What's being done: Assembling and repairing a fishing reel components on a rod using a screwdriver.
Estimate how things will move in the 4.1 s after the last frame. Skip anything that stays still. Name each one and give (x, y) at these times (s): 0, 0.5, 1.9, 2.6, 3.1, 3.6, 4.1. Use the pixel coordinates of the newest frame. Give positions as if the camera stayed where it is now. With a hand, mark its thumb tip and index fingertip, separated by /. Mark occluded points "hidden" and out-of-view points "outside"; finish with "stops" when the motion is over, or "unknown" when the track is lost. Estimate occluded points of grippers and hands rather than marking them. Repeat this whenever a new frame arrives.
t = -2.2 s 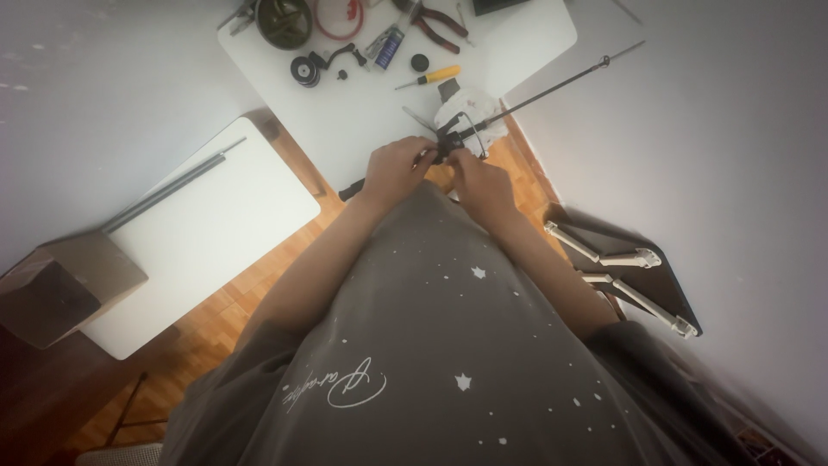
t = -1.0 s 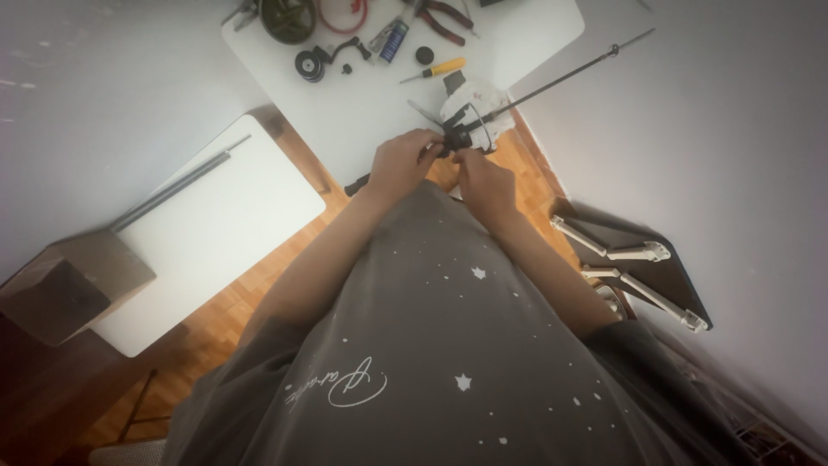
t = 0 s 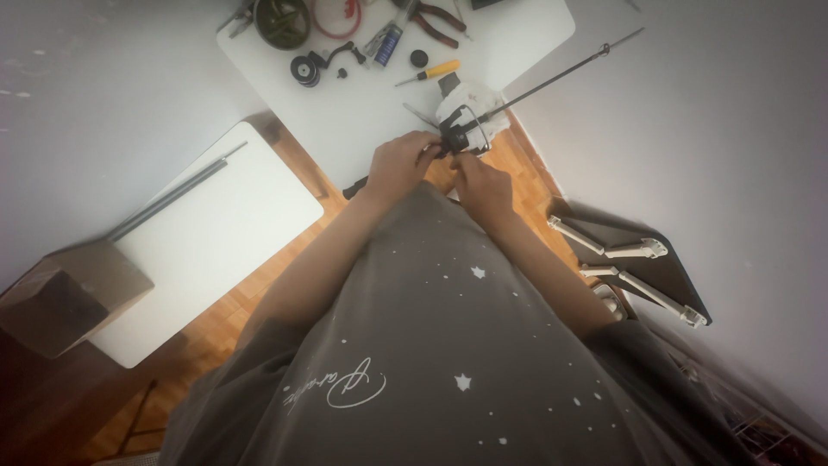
right hand: (459, 170)/(457, 165) (465, 161)/(462, 158) (456, 153)/(450, 151) (460, 153)/(454, 147) stops

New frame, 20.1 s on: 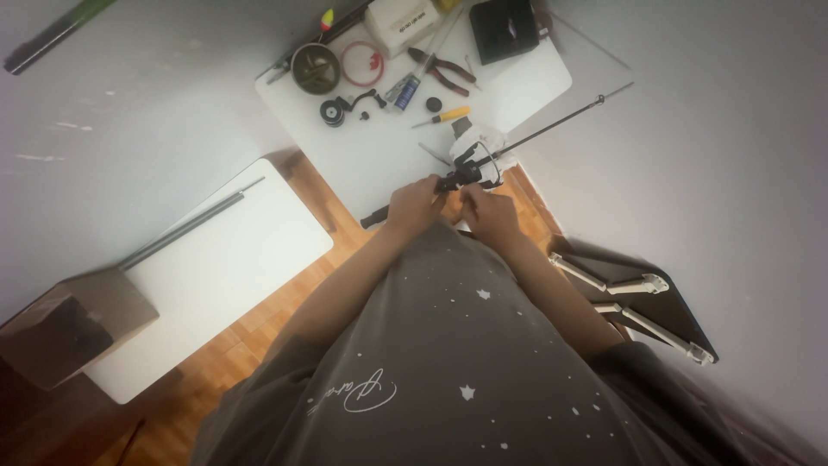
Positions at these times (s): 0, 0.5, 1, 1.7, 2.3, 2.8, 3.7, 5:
left hand: (444, 193)/(436, 189) (451, 194)/(444, 172) (452, 196)/(445, 179) (451, 198)/(444, 177) (451, 195)/(446, 178) (450, 197)/(444, 183) (451, 199)/(444, 175) (451, 197)/(444, 183)

